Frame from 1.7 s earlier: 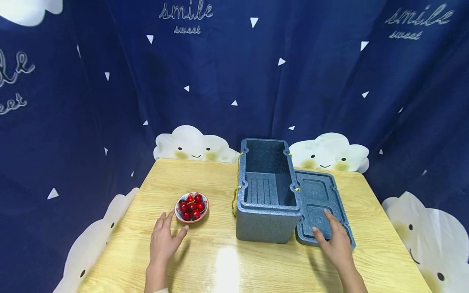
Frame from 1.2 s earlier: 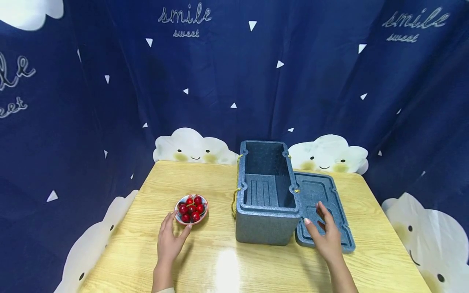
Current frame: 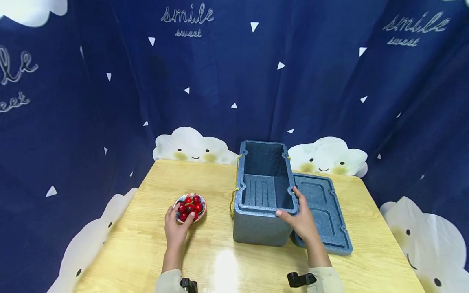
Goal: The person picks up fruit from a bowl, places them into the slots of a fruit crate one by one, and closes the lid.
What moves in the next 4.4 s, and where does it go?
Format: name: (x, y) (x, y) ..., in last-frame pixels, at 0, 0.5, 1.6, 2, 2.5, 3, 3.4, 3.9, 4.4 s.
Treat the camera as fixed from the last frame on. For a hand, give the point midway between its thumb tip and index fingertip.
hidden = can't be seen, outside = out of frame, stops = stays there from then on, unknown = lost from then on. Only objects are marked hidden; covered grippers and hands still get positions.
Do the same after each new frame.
red cherry: (182, 209) (181, 208) (181, 212) (186, 209) (193, 201) (202, 185) (214, 174) (226, 156) (241, 146)
left hand: (189, 209) (188, 207) (184, 211) (189, 209) (197, 201) (206, 185) (217, 174) (230, 157) (244, 146)

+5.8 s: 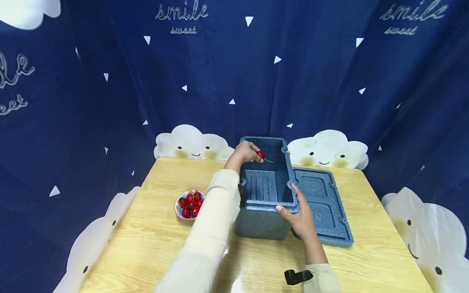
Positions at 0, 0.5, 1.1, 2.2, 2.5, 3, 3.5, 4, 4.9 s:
red cherry: (261, 155) (262, 171) (271, 186) stops
left hand: (262, 157) (263, 157) (263, 155) (243, 162) (231, 171) (223, 184) (218, 193) (208, 197) (196, 197)

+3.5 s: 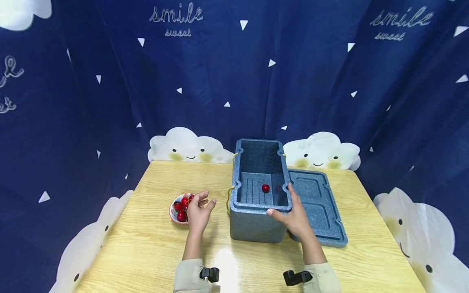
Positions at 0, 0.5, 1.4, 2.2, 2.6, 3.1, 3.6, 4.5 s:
left hand: (214, 196) (204, 200) (191, 200) (192, 205) (193, 207) (192, 207) (189, 206) (196, 200)

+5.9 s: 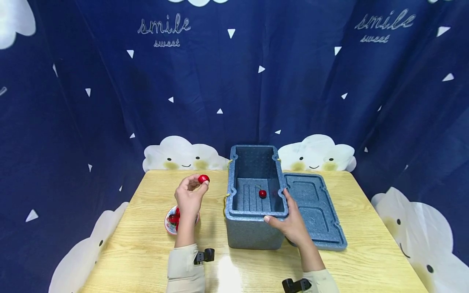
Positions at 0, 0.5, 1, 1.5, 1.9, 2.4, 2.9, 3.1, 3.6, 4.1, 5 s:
red cherry: (204, 179) (212, 166) (219, 154) (234, 148) (238, 149) (243, 145) (254, 157) (255, 166) (254, 174) (255, 171) (254, 187)
left hand: (206, 179) (214, 166) (223, 154) (238, 148) (242, 149) (246, 146) (257, 159) (258, 167) (258, 174) (258, 172) (263, 167)

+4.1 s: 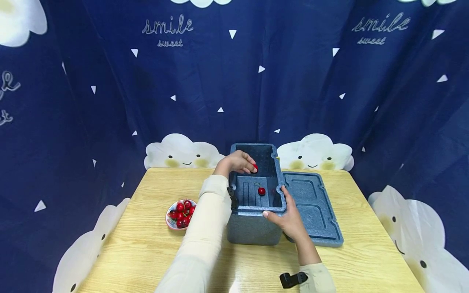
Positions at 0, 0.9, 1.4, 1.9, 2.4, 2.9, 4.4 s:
red cherry: (254, 168) (253, 182) stops
left hand: (258, 168) (262, 163) (258, 171) (251, 178) (238, 185) (220, 195) (196, 215)

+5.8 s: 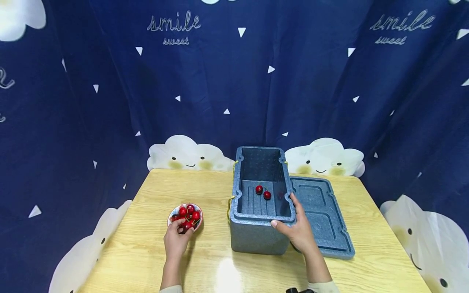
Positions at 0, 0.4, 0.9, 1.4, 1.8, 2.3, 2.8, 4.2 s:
red cherry: (182, 227) (182, 226) (182, 226) (184, 222) (187, 223) (190, 220) (193, 209) (215, 177)
left hand: (191, 224) (192, 224) (191, 224) (187, 224) (190, 221) (194, 219) (197, 209) (220, 177)

